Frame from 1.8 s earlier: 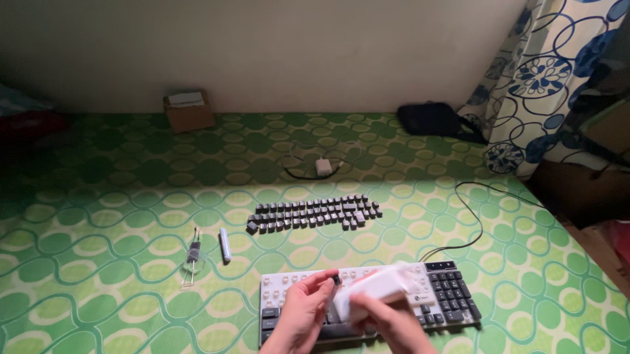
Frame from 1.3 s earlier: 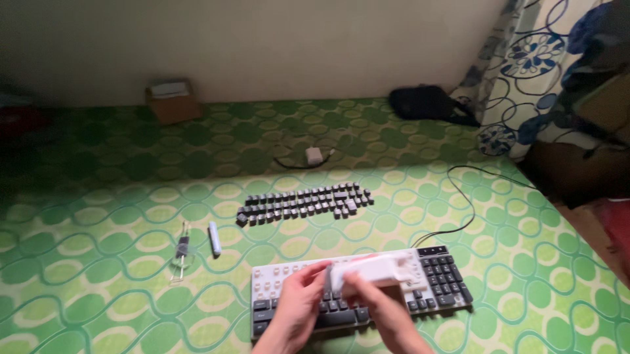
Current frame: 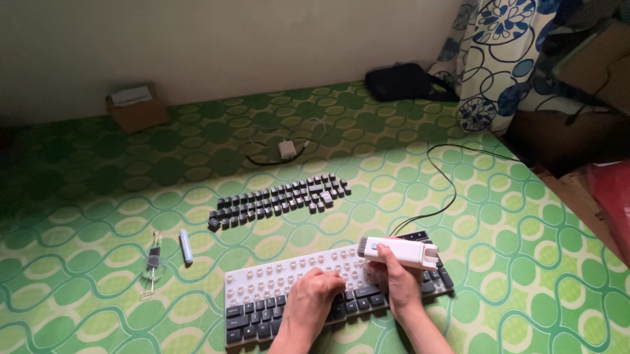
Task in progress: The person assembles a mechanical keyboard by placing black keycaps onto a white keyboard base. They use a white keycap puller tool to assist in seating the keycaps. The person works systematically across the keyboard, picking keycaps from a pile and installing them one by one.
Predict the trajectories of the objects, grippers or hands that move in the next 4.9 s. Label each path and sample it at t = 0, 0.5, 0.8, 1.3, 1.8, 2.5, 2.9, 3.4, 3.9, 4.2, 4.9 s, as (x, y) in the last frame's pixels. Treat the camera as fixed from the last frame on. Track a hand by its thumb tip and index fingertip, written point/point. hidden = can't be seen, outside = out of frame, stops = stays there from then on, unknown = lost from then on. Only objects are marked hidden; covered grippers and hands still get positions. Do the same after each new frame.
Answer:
white cleaning brush tool: (399, 253) (399, 254) (399, 251) (400, 252) (401, 252) (325, 281) (355, 259) (356, 263) (353, 270) (367, 271) (413, 249)
small black keycap: (313, 207) (313, 207) (313, 207) (314, 208) (308, 227) (298, 260) (309, 260) (306, 263) (310, 264) (316, 269) (344, 286)
left hand: (339, 285)/(342, 286) (334, 289)/(341, 292) (317, 258)/(324, 253) (313, 213)/(310, 210) (311, 224)/(315, 218) (294, 263)/(297, 252) (299, 265)/(305, 254) (298, 268)/(304, 257) (303, 267)/(310, 257) (310, 271)/(313, 257) (346, 296)/(343, 283)
right hand: (381, 248)/(384, 240) (381, 250)/(384, 242) (382, 247)/(384, 239) (382, 247)/(384, 239) (385, 248)/(388, 237) (300, 298)/(307, 277) (336, 259)/(340, 247) (333, 263)/(338, 250) (328, 282)/(331, 260) (341, 278)/(346, 256) (392, 245)/(390, 242)

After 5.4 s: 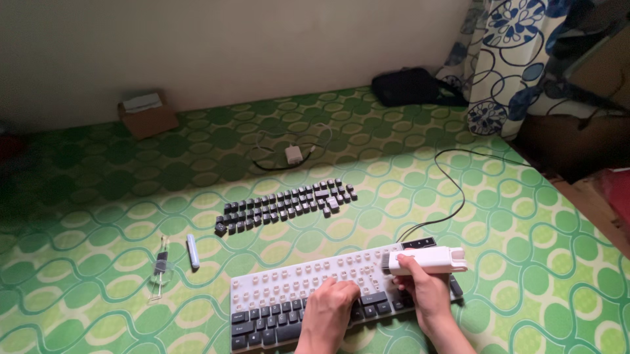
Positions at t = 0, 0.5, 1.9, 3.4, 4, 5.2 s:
white cleaning brush tool: (424, 261) (421, 261) (423, 266) (361, 267) (349, 270) (418, 254)
small black keycap: (327, 211) (327, 211) (327, 212) (316, 271) (310, 268) (359, 287)
left hand: (349, 296)/(353, 298) (350, 294)/(355, 297) (330, 216)/(324, 213) (305, 271)/(318, 266) (304, 270)/(315, 263) (360, 295)/(357, 285)
right hand: (403, 258)/(401, 256) (400, 258)/(397, 258) (400, 263)/(399, 261) (336, 269)/(341, 259) (325, 280)/(330, 263) (397, 254)/(397, 246)

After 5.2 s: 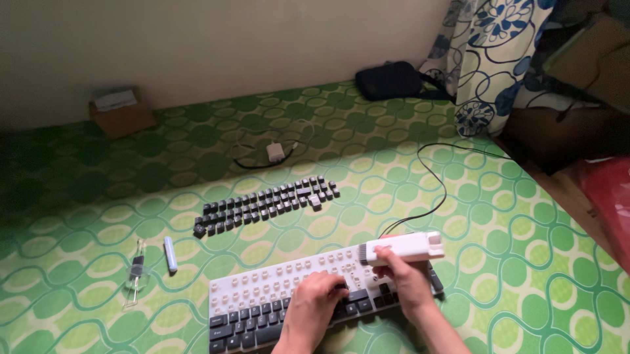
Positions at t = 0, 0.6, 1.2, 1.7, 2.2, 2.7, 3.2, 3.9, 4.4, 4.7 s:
white cleaning brush tool: (402, 249) (401, 253) (400, 257) (405, 257) (399, 255) (370, 265) (352, 278) (412, 252) (419, 251) (417, 251)
large black Enter keycap: (315, 202) (315, 202) (315, 202) (319, 198) (319, 235) (319, 276) (314, 271) (332, 264) (354, 273) (359, 276)
left hand: (344, 292)/(341, 282) (341, 294)/(346, 290) (314, 248)/(318, 252) (321, 209)/(315, 202) (304, 234)/(312, 238) (308, 280)/(311, 275) (303, 275)/(311, 263) (337, 275)/(330, 261) (360, 288)/(356, 279) (365, 291)/(361, 283)
right hand: (380, 250)/(381, 242) (382, 252)/(380, 245) (381, 256)/(379, 249) (387, 256)/(387, 247) (376, 254)/(379, 244) (340, 264)/(350, 251) (328, 292)/(332, 273) (392, 250)/(392, 241) (396, 248)/(400, 241) (395, 248)/(399, 241)

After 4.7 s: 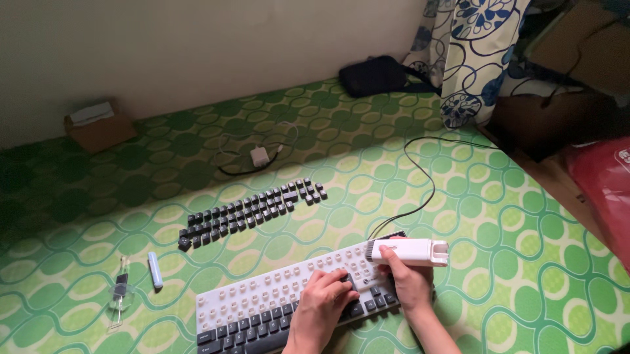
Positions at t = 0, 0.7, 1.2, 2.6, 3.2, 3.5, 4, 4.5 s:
large black Enter keycap: (348, 281) (345, 280) (344, 279) (350, 281) (345, 282) (346, 278) (342, 272) (341, 268)
left hand: (354, 296)/(350, 287) (353, 294)/(347, 288) (353, 291)/(347, 285) (353, 294)/(347, 291) (348, 290)/(344, 278) (350, 289)/(347, 281) (344, 277)/(340, 261) (337, 264)/(338, 259)

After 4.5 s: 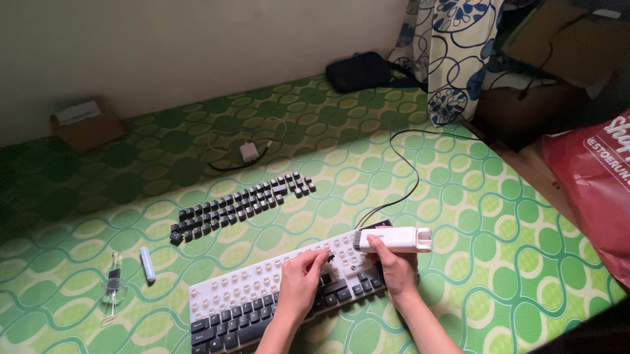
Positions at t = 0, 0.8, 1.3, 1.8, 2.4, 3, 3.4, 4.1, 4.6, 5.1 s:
white cleaning brush tool: (393, 240) (378, 248) (344, 262) (344, 256) (343, 255) (343, 264) (392, 240) (394, 233) (360, 248) (365, 236)
large black Enter keycap: (329, 258) (330, 274) (329, 272) (329, 274) (329, 271) (333, 269) stops
small black keycap: (298, 193) (298, 193) (298, 193) (298, 193) (298, 193) (298, 193) (298, 192) (303, 205) (316, 248) (315, 259)
left hand: (324, 254)/(326, 250) (335, 280)/(332, 267) (336, 282)/(330, 269) (334, 286)/(332, 268) (337, 279)/(331, 263) (327, 272)/(327, 262) (296, 199)/(294, 194) (304, 206)/(303, 201) (311, 258)/(316, 244) (307, 261)/(314, 250)
right hand: (372, 239)/(375, 231) (354, 249)/(363, 229) (336, 273)/(330, 248) (336, 263)/(330, 247) (335, 263)/(330, 244) (336, 272)/(331, 247) (362, 238)/(366, 224) (368, 233)/(371, 220) (339, 250)/(344, 238) (349, 239)/(346, 231)

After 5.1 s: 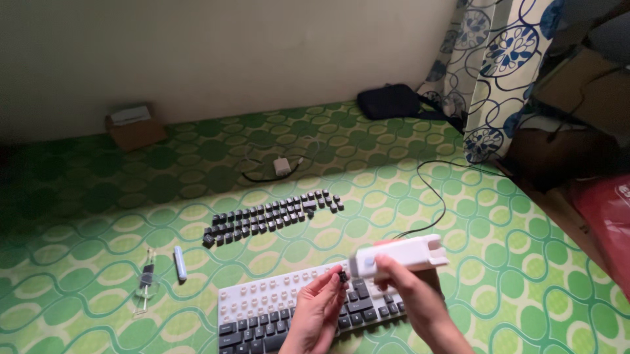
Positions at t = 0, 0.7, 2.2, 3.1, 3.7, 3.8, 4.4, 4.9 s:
white cleaning brush tool: (398, 258) (391, 277) (427, 263) (429, 266) (426, 263) (423, 264) (409, 282) (396, 269)
small black keycap: (343, 276) (349, 261) (370, 285) (371, 279) (371, 279) hidden hidden hidden
small black keycap: (334, 208) (334, 208) (334, 208) (333, 207) (368, 237) (378, 245) (371, 267) (359, 263)
left hand: (335, 278)/(341, 267) (349, 264)/(347, 260) (365, 283)/(367, 278) (328, 213)/(330, 212) (370, 244)/(369, 234) (379, 254)/(379, 241) (362, 271)/(370, 264) (349, 265)/(361, 257)
right hand: (382, 259)/(378, 251) (378, 282)/(374, 273) (413, 258)/(411, 250) (415, 262)/(414, 253) (413, 260)/(412, 250) (411, 262)/(408, 251) (397, 287)/(387, 279) (382, 275)/(379, 265)

